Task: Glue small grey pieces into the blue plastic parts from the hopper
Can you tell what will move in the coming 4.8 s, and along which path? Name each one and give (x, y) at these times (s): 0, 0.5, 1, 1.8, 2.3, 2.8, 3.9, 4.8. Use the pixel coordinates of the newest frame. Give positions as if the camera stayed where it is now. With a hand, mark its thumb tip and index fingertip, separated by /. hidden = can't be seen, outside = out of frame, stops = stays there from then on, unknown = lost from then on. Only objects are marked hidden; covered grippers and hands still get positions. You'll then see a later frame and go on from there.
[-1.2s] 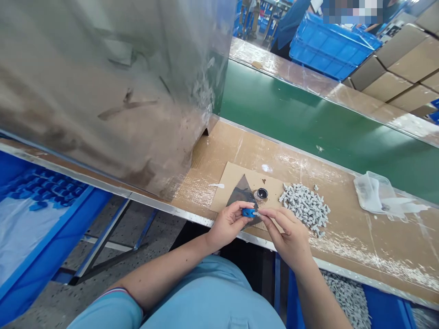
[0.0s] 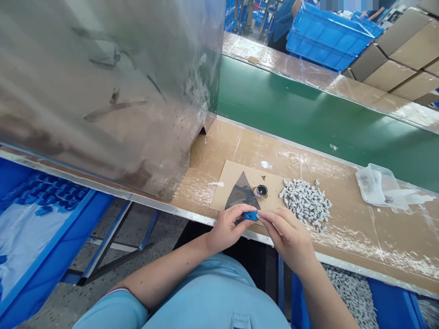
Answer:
blue plastic part: (250, 216) (249, 232) (257, 237) (272, 243) (278, 241) (279, 235) (279, 235) (283, 242)
small grey piece: (259, 216) (257, 232) (259, 236) (260, 247) (260, 245) (261, 239) stops
left hand: (254, 220)/(256, 211) (253, 236)/(256, 232) (251, 237)/(249, 239) (253, 249)/(253, 248) (256, 250)/(254, 248) (257, 244)/(254, 243) (251, 236)/(263, 229) (263, 243)/(256, 249)
right hand: (265, 220)/(256, 215) (264, 232)/(258, 233) (261, 237)/(260, 244) (263, 250)/(265, 263) (264, 249)/(264, 263) (266, 244)/(259, 248) (267, 244)/(258, 234) (265, 241)/(261, 248)

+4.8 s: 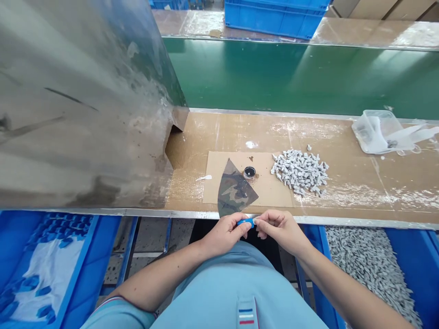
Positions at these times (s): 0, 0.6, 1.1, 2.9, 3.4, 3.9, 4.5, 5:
blue plastic part: (246, 222) (251, 221) (254, 228) (225, 97) stops
blue plastic part: hidden hidden hidden hidden hidden (148, 254) (235, 203) (230, 200)
small grey piece: hidden hidden hidden hidden hidden (263, 191) (259, 189) (255, 188)
left hand: (254, 223)/(252, 230) (252, 211)/(252, 226) (254, 212)/(252, 227) (156, 280)/(173, 262) (52, 157)/(49, 154) (145, 252)/(149, 237) (241, 206)/(237, 198) (234, 199)/(235, 192)

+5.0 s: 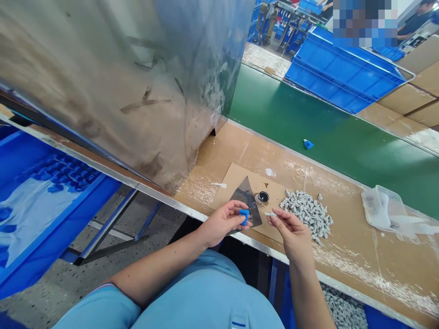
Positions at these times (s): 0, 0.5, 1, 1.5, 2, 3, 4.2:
small grey piece: (270, 215) (268, 215) (268, 214) (270, 215) (269, 211) (271, 213) (268, 198)
left hand: (251, 218)/(249, 211) (247, 211)/(246, 205) (244, 210)/(240, 205) (247, 218)/(239, 212) (248, 221)/(244, 211) stops
right hand: (273, 217)/(273, 211) (271, 217)/(271, 211) (270, 218)/(271, 212) (273, 217)/(273, 212) (272, 213)/(273, 209) (277, 210)/(274, 212) (269, 197)/(269, 200)

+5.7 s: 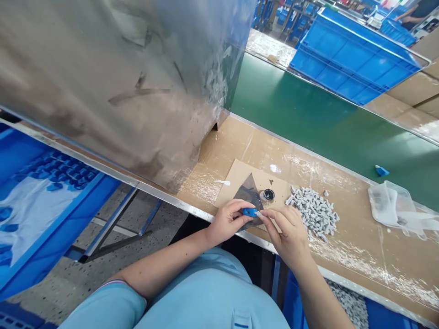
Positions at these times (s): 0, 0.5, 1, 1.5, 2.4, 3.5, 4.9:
blue plastic part: (250, 212) (250, 223) (251, 235) (249, 234) (251, 241) (253, 242) (254, 231)
small grey piece: (259, 214) (261, 224) (263, 235) (260, 237) (262, 244) (263, 244) (267, 237)
left hand: (253, 217)/(255, 209) (251, 228)/(255, 222) (255, 240)/(257, 234) (253, 239)/(249, 239) (255, 248)/(253, 245) (256, 249)/(252, 243) (256, 237)/(263, 229)
right hand: (263, 215)/(260, 216) (266, 227)/(260, 228) (266, 236)/(263, 237) (261, 240)/(261, 251) (264, 249)/(260, 257) (267, 246)/(265, 262) (269, 243)/(267, 239)

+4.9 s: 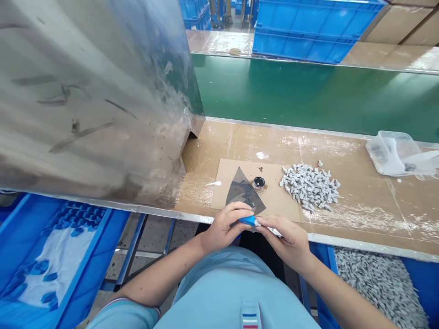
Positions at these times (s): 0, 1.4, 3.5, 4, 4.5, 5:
blue plastic part: (248, 220) (340, 123) stops
blue plastic part: hidden hidden (73, 173) (75, 198) (78, 231) (222, 214)
left hand: (248, 226)/(254, 216) (234, 201)/(238, 199) (85, 165)/(80, 171) unknown
right hand: (261, 227)/(256, 224) (322, 161)/(321, 163) (266, 185)/(266, 180) (267, 182)/(267, 180) (263, 181)/(258, 182) (264, 184)/(262, 184)

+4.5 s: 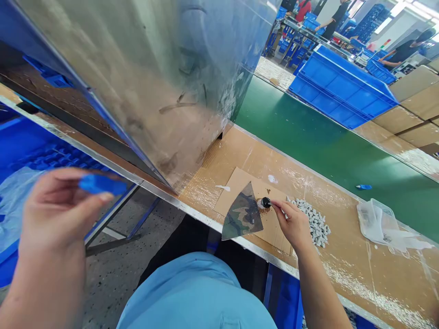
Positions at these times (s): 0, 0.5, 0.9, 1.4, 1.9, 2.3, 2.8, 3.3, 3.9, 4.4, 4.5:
blue plastic part: (103, 186) (230, 220) (236, 218) (239, 220) (243, 224) (245, 224) (245, 226) (246, 235) (241, 253) (242, 255) (243, 251)
small grey piece: (270, 203) (270, 204) (273, 204) (271, 209) (254, 226) (253, 227) (254, 229) (256, 238) (251, 256) (250, 259) (252, 254)
left hand: (135, 204)/(115, 180) (236, 231)/(234, 217) (240, 227)/(244, 214) (243, 228)/(246, 217) (248, 231)/(246, 222) (249, 232)/(249, 223) (247, 231)/(250, 225) (248, 240)/(251, 233) (245, 261)/(239, 255) (246, 264)/(241, 260) (247, 260)/(243, 256)
right hand: (274, 204)/(267, 202) (275, 206)/(270, 206) (278, 205)/(275, 204) (277, 211)/(273, 209) (262, 230)/(258, 227) (260, 231)/(255, 228) (259, 234)/(253, 232) (258, 240)/(254, 240) (253, 259)/(253, 272) (254, 261)/(253, 277) (255, 257)/(255, 271)

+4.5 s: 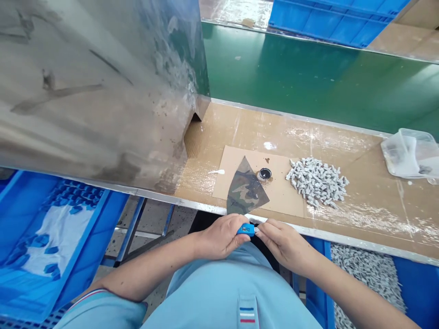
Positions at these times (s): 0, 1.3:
left hand: (250, 239)/(250, 234) (252, 230)/(251, 229)
right hand: (259, 233)/(263, 245) (259, 227)/(260, 235)

